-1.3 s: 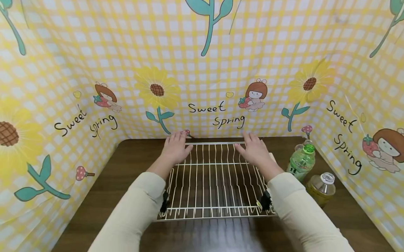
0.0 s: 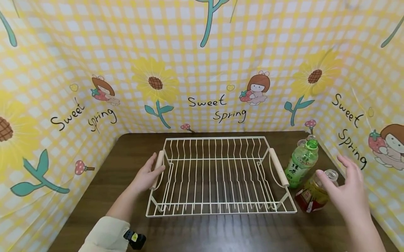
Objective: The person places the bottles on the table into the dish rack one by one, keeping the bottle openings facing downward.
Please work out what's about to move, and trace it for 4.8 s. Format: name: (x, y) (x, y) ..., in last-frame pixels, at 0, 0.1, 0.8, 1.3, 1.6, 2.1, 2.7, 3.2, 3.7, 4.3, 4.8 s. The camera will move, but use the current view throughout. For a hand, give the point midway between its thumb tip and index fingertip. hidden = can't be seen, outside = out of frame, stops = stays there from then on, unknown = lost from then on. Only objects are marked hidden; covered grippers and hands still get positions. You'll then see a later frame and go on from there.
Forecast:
red and yellow labeled bottle: (315, 193) (315, 193) (316, 192) (316, 191) (316, 186) (315, 173) (297, 160) (283, 155) (268, 150) (248, 148) (239, 150)
right hand: (320, 161) (323, 165) (318, 182) (316, 182) (317, 178) (311, 164) (288, 151) (272, 147) (257, 144) (237, 144) (228, 148)

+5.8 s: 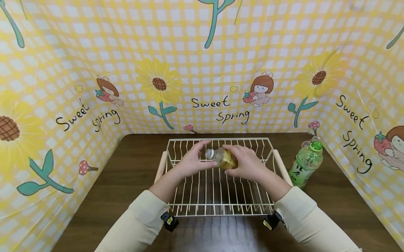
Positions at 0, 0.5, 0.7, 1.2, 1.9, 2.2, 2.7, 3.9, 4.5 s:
red and yellow labeled bottle: (229, 160) (224, 162) (224, 162) (222, 161) (216, 146) (212, 140) (215, 139) (215, 144) (205, 143)
left hand: (208, 151) (210, 159) (210, 160) (207, 157) (194, 146) (190, 143) (195, 145) (192, 150) (159, 158)
right hand: (217, 158) (212, 162) (211, 163) (212, 159) (227, 146) (229, 146) (226, 142) (217, 135) (205, 133)

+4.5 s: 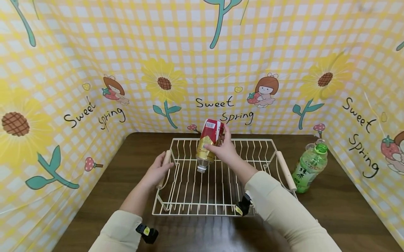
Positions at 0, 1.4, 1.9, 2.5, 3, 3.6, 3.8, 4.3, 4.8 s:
red and yellow labeled bottle: (208, 143) (193, 154) stops
right hand: (208, 133) (191, 144) (191, 144) (192, 144) (199, 138) (231, 133) (245, 133) (274, 140) (293, 143)

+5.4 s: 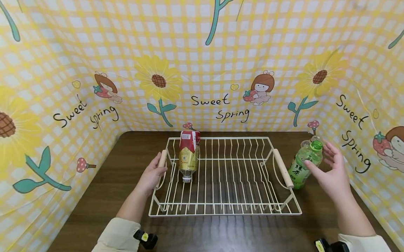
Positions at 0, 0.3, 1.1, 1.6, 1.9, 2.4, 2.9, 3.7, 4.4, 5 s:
green tea bottle: (305, 165) (305, 165) (306, 165) (305, 164) (303, 163) (299, 157) (292, 148) (276, 137) (262, 137) (245, 147)
left hand: (158, 160) (158, 160) (158, 160) (158, 160) (158, 160) (158, 160) (158, 160) (157, 160) (158, 151) (179, 145)
right hand: (307, 150) (308, 154) (302, 158) (300, 157) (299, 155) (295, 148) (286, 138) (265, 131) (249, 132) (233, 144)

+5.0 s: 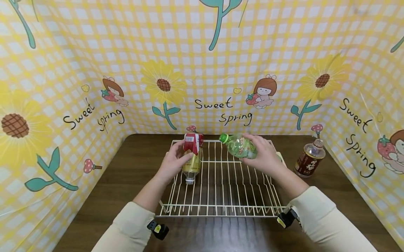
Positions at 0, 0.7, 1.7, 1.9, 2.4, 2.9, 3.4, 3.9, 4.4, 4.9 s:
green tea bottle: (247, 150) (236, 162) (233, 162) (227, 160) (223, 150) (219, 141) (222, 140) (224, 141) (224, 144) (224, 146)
left hand: (183, 147) (210, 154) (212, 160) (207, 157) (198, 150) (193, 145) (197, 151) (206, 153) (210, 158) (207, 163)
right hand: (235, 146) (222, 160) (218, 160) (222, 153) (236, 145) (238, 147) (232, 145) (227, 144) (224, 143) (223, 143)

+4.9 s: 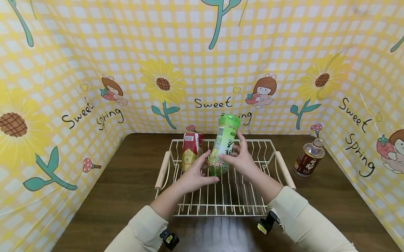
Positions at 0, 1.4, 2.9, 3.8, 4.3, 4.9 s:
green tea bottle: (223, 146) (221, 149) (218, 152) stops
left hand: (207, 162) (161, 160) stops
right hand: (222, 142) (219, 144) (216, 147) (229, 140) (252, 128) (290, 132)

